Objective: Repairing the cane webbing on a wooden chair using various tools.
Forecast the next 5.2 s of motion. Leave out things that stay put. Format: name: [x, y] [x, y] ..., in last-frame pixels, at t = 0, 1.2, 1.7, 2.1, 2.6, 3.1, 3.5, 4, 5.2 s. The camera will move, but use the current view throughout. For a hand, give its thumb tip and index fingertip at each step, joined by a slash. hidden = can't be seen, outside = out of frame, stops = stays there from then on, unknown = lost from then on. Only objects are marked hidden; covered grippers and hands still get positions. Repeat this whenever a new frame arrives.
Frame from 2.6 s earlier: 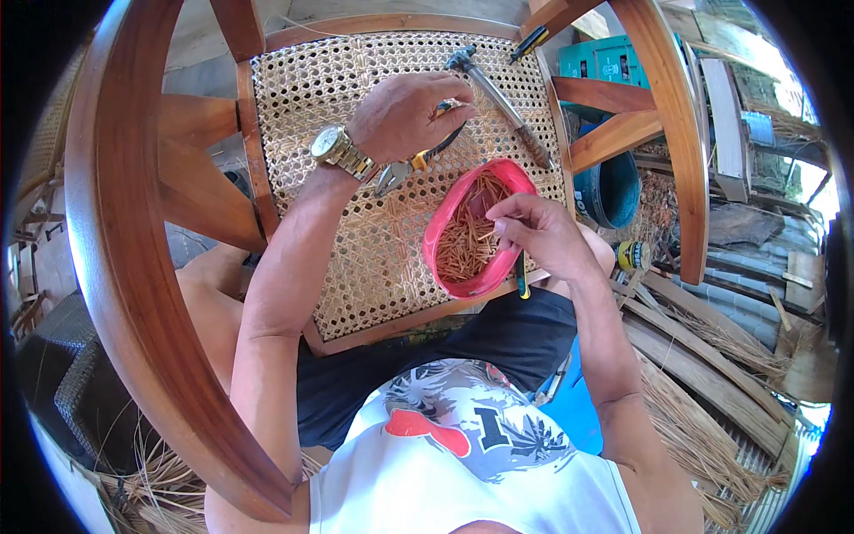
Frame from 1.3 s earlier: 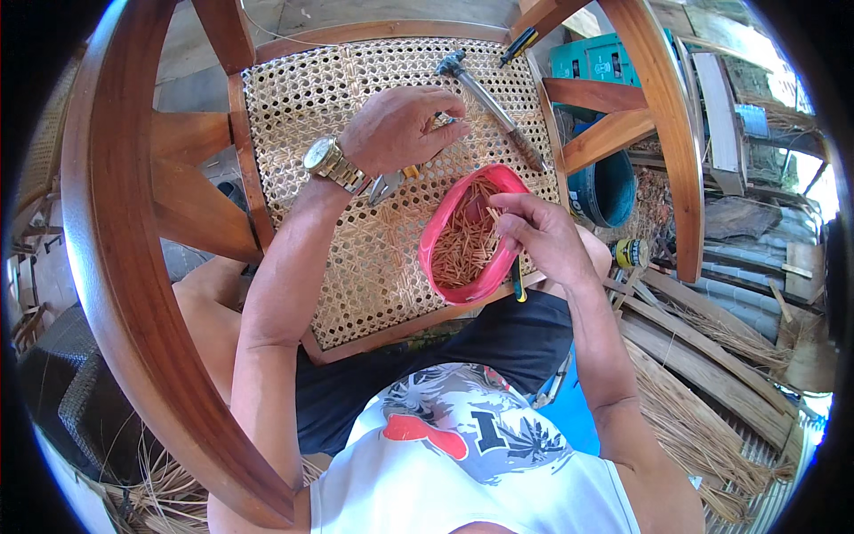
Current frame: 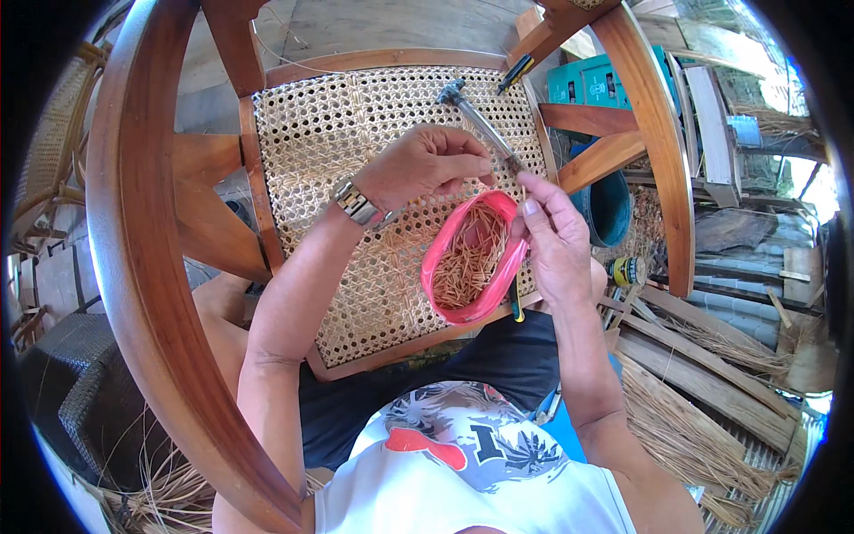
long thin cane strand: [287, 61] [287, 61] [287, 61] [287, 61] [287, 61] [299, 38] [285, 35] [290, 43] [302, 37]
small wooden peg: [522, 195] [482, 151] [410, 106] [366, 85] [354, 82] [358, 72] [344, 73] stops
left hand: [484, 167]/[489, 172] [479, 188]/[496, 146] [404, 119]/[408, 107] [359, 88]/[361, 83] [351, 85]/[352, 82] [324, 69]/[312, 65] [322, 68]/[319, 65] [319, 65]/[319, 63] [306, 67]/[299, 61]
right hand: [523, 205]/[524, 180] [494, 153]/[491, 123] [412, 109]/[410, 92] [370, 85]/[367, 86] [360, 82]/[358, 82] [363, 69]/[363, 66] [355, 69]/[349, 68] [345, 73]/[347, 70] [344, 71]/[348, 69]

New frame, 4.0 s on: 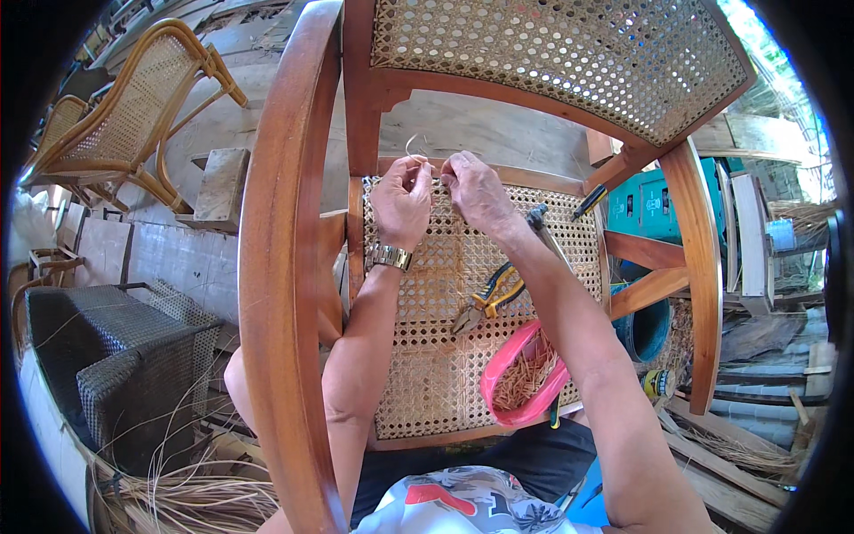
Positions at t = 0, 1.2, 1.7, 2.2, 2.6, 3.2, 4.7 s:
small metal hammer: [551, 243] [551, 243] [551, 243] [551, 243] [551, 243] [551, 243] [511, 214]
long thin cane strand: [410, 142] [422, 140] [419, 141] [419, 139] [428, 133] [443, 140] [448, 139]
left hand: [426, 165]/[426, 162] [414, 164]/[410, 156] [433, 164]/[431, 156] [430, 161]/[427, 154] [423, 162]/[420, 154] [408, 168]/[403, 163] [403, 171]/[395, 165]
right hand: [446, 177]/[448, 175] [445, 174]/[448, 172] [449, 176]/[451, 173] [447, 174]/[451, 171] [447, 174]/[451, 172] [450, 178]/[445, 173] [523, 235]/[523, 229]

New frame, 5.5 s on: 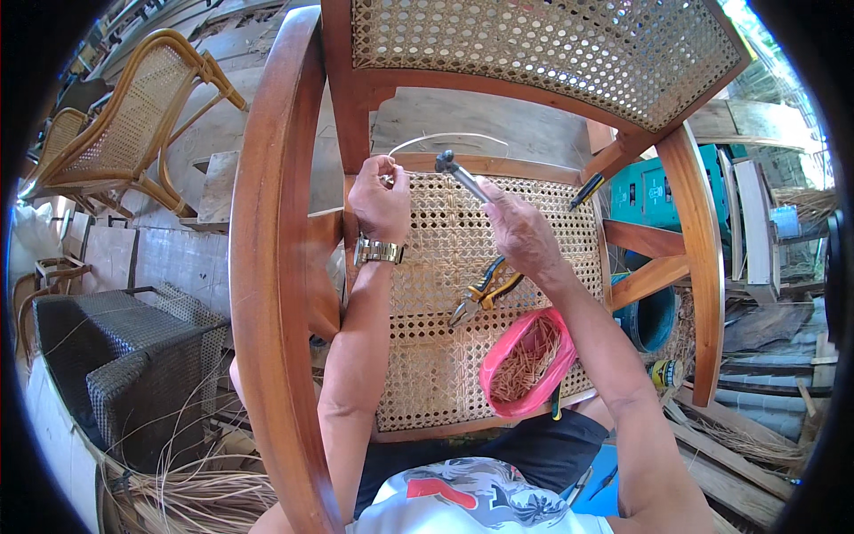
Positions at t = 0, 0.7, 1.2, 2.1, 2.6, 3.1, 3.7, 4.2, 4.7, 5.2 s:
small metal hammer: [475, 190] [468, 187] [488, 185] [468, 188] [468, 182] [477, 189] [561, 269] stops
long thin cane strand: [434, 135] [432, 136] [432, 131] [425, 129] [424, 123] [431, 127] [389, 119] [395, 152] stops
left hand: [398, 166]/[390, 161] [398, 167]/[389, 162] [399, 162]/[394, 161] [396, 162]/[389, 158] [397, 162]/[388, 158] [400, 159]/[391, 157] [397, 161]/[383, 158] [493, 240]/[487, 234] [490, 315]/[489, 299] [469, 315]/[467, 301]
right hand: [486, 209]/[479, 173] [485, 212]/[477, 181] [493, 202]/[500, 208] [475, 205]/[471, 176] [475, 203]/[474, 178] [489, 204]/[487, 194] [606, 317]/[601, 304] [545, 360]/[546, 352] [535, 360]/[535, 354] [540, 370]/[534, 358]

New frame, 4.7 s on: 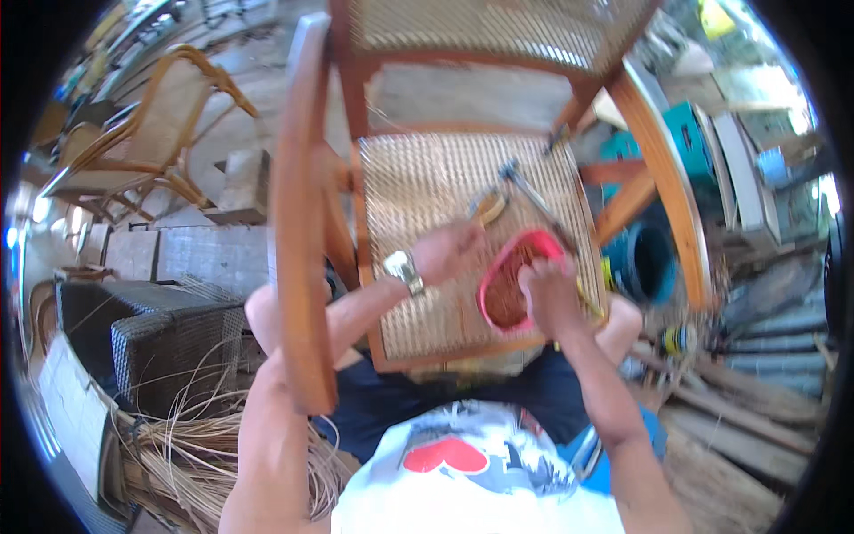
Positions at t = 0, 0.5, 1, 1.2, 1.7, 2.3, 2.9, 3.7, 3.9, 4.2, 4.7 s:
small wooden peg: hidden hidden hidden hidden [510, 255] [494, 262] [498, 273] [499, 256] [497, 254] [494, 249] [489, 247]
left hand: [480, 243]/[478, 232] [458, 235]/[455, 225] [477, 252]/[475, 240] [483, 264]/[483, 244] [493, 287]/[500, 236] [492, 277]/[502, 247] [489, 283]/[500, 264] [489, 266]/[495, 254] [488, 262]/[492, 252] [486, 257]/[490, 248] [480, 251]/[485, 242]
right hand: [529, 289]/[528, 283] [533, 292]/[526, 282] [529, 294]/[524, 291] [533, 281]/[528, 274] [519, 250]/[519, 229] [497, 261]/[498, 235] [505, 277]/[506, 246] [503, 265]/[504, 248] [502, 260]/[501, 253] [498, 254]/[498, 249] [498, 251]/[496, 245]

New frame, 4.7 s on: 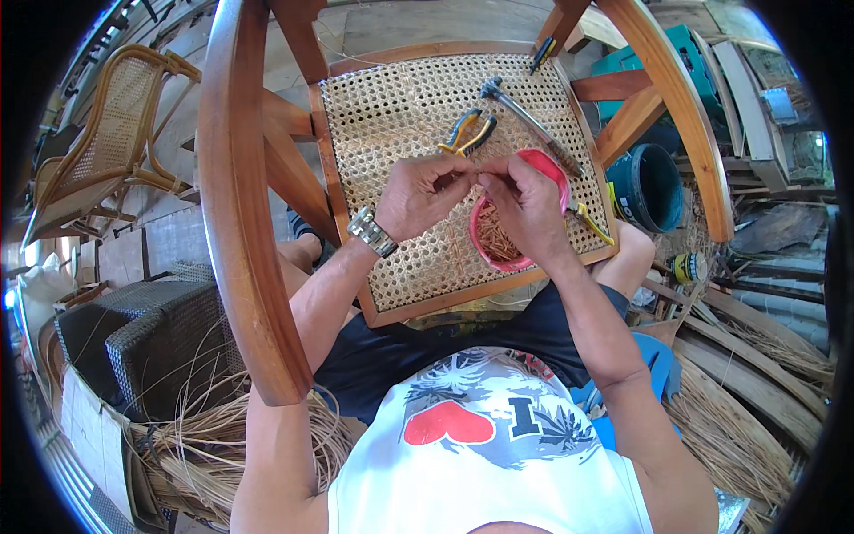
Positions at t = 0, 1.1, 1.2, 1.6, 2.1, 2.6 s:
long thin cane strand: [344, 56] [357, 61] [350, 58] [340, 42] [350, 40] [335, 29]
small wooden peg: [476, 175] [427, 72] [416, 65] [397, 62] [386, 62] [385, 65]
left hand: [466, 180]/[472, 170] [354, 67]/[340, 70] [352, 65]/[340, 71] [359, 56]/[354, 57] [368, 57]/[366, 56] [361, 53]/[363, 53]
right hand: [487, 178]/[485, 172] [434, 73]/[437, 73] [420, 65]/[423, 66] [400, 61]/[400, 60] [391, 64]/[388, 63] [386, 64]/[389, 63]

